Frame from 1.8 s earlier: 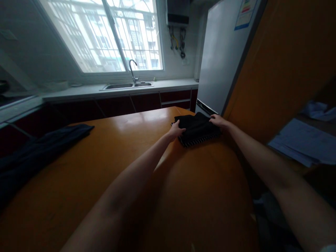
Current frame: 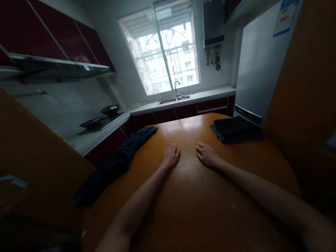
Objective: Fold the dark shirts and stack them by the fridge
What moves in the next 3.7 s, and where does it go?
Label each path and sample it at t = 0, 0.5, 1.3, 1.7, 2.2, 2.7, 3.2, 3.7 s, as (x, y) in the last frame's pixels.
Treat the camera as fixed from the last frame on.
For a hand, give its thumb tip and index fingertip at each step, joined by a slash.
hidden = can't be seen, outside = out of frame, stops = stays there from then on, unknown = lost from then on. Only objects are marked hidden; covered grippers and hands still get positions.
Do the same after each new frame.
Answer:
navy button-up shirt: (125, 152) (125, 152) (125, 152) (124, 156) (142, 158) (141, 158) (149, 155) (162, 153)
left hand: (179, 151)/(177, 145) (175, 160)/(176, 154) (153, 156)/(154, 153) (130, 163)/(133, 158) (174, 160)/(178, 154) (152, 152)/(152, 151) (120, 157)/(120, 155) (192, 168)/(193, 165)
right hand: (197, 155)/(196, 148) (195, 151)/(196, 146) (196, 151)/(197, 148) (196, 152)/(196, 148) (196, 152)/(196, 148) (195, 152)/(196, 148) (194, 152)/(194, 149) (196, 147)/(195, 143)

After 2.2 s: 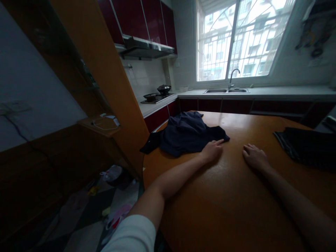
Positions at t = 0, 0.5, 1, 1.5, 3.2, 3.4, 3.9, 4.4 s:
navy button-up shirt: (186, 134) (185, 134) (190, 134) (207, 137) (220, 150) (222, 144) (224, 144) (250, 143)
left hand: (218, 148)/(224, 145) (198, 132)/(197, 131) (171, 126)/(171, 124) (240, 164)/(242, 162) (209, 110)/(207, 109) (232, 104)/(235, 96) (194, 140)/(197, 137) (200, 146)/(204, 144)
right hand: (244, 150)/(244, 147) (244, 150)/(244, 147) (241, 150)/(241, 147) (247, 145)/(245, 141) (260, 165)/(258, 165) (262, 164)/(259, 164) (259, 164)/(256, 163) (309, 135)/(307, 134)

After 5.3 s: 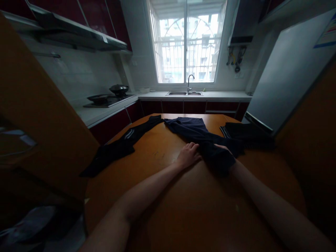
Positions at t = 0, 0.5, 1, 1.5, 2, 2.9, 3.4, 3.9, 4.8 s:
navy button-up shirt: (204, 139) (202, 138) (201, 140) (192, 144) (189, 146) (191, 175) (190, 169) (190, 164) (189, 162)
left hand: (201, 157)/(200, 147) (200, 152)/(199, 151) (188, 141)/(190, 141) (161, 137)/(162, 140) (159, 175)/(164, 162) (150, 150)/(150, 147) (162, 128)/(163, 128) (162, 126)/(162, 121) (179, 133)/(180, 129)

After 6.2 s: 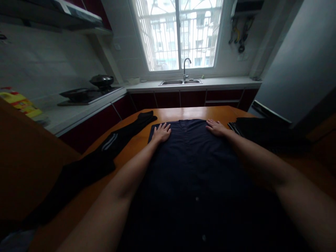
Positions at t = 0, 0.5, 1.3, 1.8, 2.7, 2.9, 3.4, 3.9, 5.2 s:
navy button-up shirt: (193, 178) (193, 178) (198, 193) (196, 190) (196, 202) (194, 196) (195, 191) stops
left hand: (171, 129)/(170, 124) (171, 128)/(170, 124) (172, 195)/(178, 189) outside (169, 186)/(171, 171) (163, 181)/(165, 168) (175, 184)/(176, 168) (191, 172)/(189, 157) (188, 138)/(188, 131)
right hand: (206, 127)/(206, 122) (209, 149)/(204, 141) (318, 210)/(314, 208) (326, 245)/(297, 219) (261, 189)/(256, 179) (266, 189)/(269, 187) (242, 186)/(236, 170) (206, 173)/(206, 157) (189, 138)/(189, 131)

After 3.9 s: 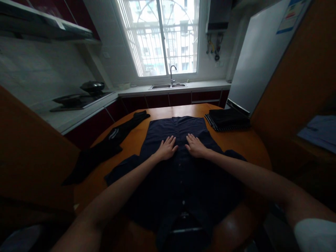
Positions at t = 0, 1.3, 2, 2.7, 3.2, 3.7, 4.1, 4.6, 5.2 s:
left hand: (177, 147)/(175, 139) (174, 127)/(175, 123) (174, 122)/(176, 119) (175, 123)/(176, 119) (170, 123)/(171, 119) (161, 124)/(160, 120) (160, 138)/(161, 134) (170, 168)/(172, 154) (162, 241)/(177, 233)
right hand: (186, 145)/(186, 137) (175, 128)/(176, 123) (178, 122)/(179, 119) (186, 125)/(185, 121) (184, 125)/(185, 122) (186, 123)/(186, 120) (173, 146)/(169, 141) (184, 166)/(181, 155) (206, 238)/(196, 227)

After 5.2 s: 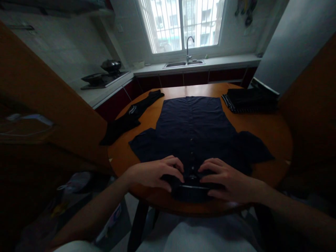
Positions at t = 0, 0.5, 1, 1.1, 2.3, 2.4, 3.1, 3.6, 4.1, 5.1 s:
left hand: (173, 188)/(185, 185) (174, 187)/(174, 191) (182, 187)/(190, 168) (184, 193)/(191, 171) (133, 142)/(130, 142) (133, 139)/(130, 138) (160, 125)/(160, 125) (155, 122)/(157, 125) (156, 129)/(153, 131) (172, 129)/(172, 122)
right hand: (209, 193)/(201, 185) (218, 186)/(216, 193) (204, 185)/(196, 166) (203, 193)/(194, 170) (170, 148)/(167, 141) (170, 146)/(167, 140) (168, 139)/(164, 138) (178, 138)/(177, 136) (172, 142)/(169, 135) (169, 145)/(166, 138)

